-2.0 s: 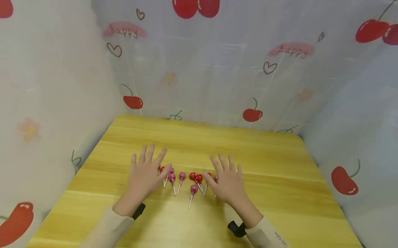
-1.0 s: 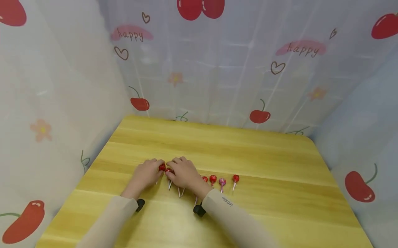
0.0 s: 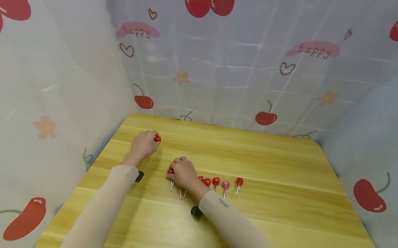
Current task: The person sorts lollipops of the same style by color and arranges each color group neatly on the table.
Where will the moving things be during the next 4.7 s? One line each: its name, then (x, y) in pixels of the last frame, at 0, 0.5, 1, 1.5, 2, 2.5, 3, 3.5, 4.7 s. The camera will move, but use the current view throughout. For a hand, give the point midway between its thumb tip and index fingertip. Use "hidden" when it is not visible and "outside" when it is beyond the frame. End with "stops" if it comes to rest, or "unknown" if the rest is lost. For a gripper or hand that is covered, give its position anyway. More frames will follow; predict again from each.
red lollipop: (157, 139) (160, 150) stops
red lollipop: (171, 174) (172, 174) (172, 174) (177, 150) stops
left hand: (161, 141) (164, 149) (164, 152) (164, 152) (163, 153) (163, 149) (162, 144) (178, 151) (209, 181)
right hand: (169, 174) (170, 174) (170, 174) (175, 150) (176, 154) (175, 154) (180, 145) (203, 138) (210, 182)

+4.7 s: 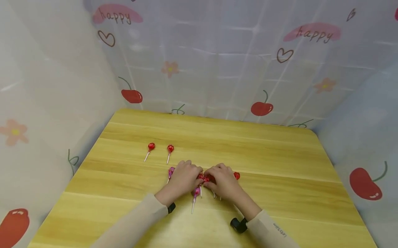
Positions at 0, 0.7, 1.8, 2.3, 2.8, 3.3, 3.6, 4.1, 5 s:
red lollipop: (201, 178) (199, 156) (191, 155) stops
red lollipop: (207, 180) (208, 180) (208, 179) (210, 166) (209, 151) (207, 154) stops
left hand: (204, 179) (204, 154) (196, 154) (196, 154) (196, 154) (196, 155) (196, 154) (207, 150) (219, 180)
right hand: (205, 180) (206, 180) (206, 179) (209, 164) (209, 149) (206, 154) (206, 153) (225, 142) (235, 177)

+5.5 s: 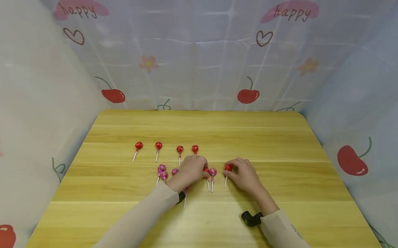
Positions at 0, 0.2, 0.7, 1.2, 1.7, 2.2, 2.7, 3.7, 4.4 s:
red lollipop: (206, 173) (207, 172) (206, 173) (206, 166) (218, 148) (218, 151) stops
red lollipop: (228, 169) (228, 170) (228, 169) (228, 169) (228, 170) (228, 170) (228, 169) (238, 149) (238, 149)
left hand: (209, 175) (210, 174) (210, 174) (210, 167) (222, 147) (219, 152) stops
right hand: (226, 169) (226, 169) (226, 169) (226, 169) (226, 170) (226, 171) (227, 170) (237, 148) (237, 150)

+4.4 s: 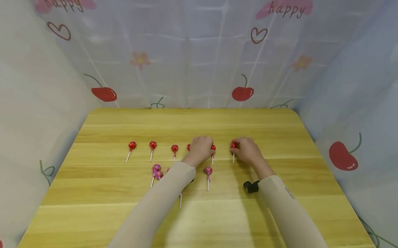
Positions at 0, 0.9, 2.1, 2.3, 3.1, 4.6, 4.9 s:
pink lollipop: (156, 169) (156, 169) (154, 169) (154, 171) (153, 172) (121, 179) (121, 179)
left hand: (214, 152) (189, 134) (159, 169) (160, 170) (159, 171) (127, 178) (127, 178)
right hand: (232, 148) (217, 137) (161, 176) (162, 177) (163, 178) (163, 177) (154, 177)

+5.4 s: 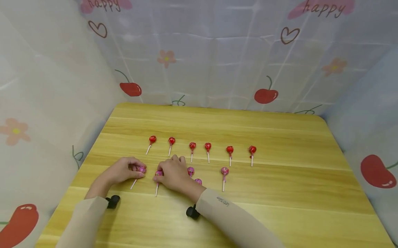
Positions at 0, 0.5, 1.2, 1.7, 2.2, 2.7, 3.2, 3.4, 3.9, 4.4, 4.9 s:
pink lollipop: (198, 182) (198, 182) (198, 182) (197, 184) (202, 178) (203, 179) (202, 179) (203, 179) (205, 172) (204, 176) (204, 177)
left hand: (147, 171) (147, 170) (149, 163) (190, 164) (196, 174) (194, 164) (189, 173) stops
right hand: (158, 178) (157, 175) (197, 155) (196, 182) (202, 177) (202, 179) (201, 179) (202, 179) (204, 172) (203, 175) (214, 164)

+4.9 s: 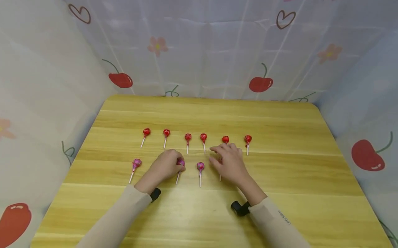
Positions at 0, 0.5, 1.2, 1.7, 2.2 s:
pink lollipop: (220, 162) (220, 164) (226, 168) stops
right hand: (210, 155) (218, 162) (224, 166) (224, 169) (224, 169)

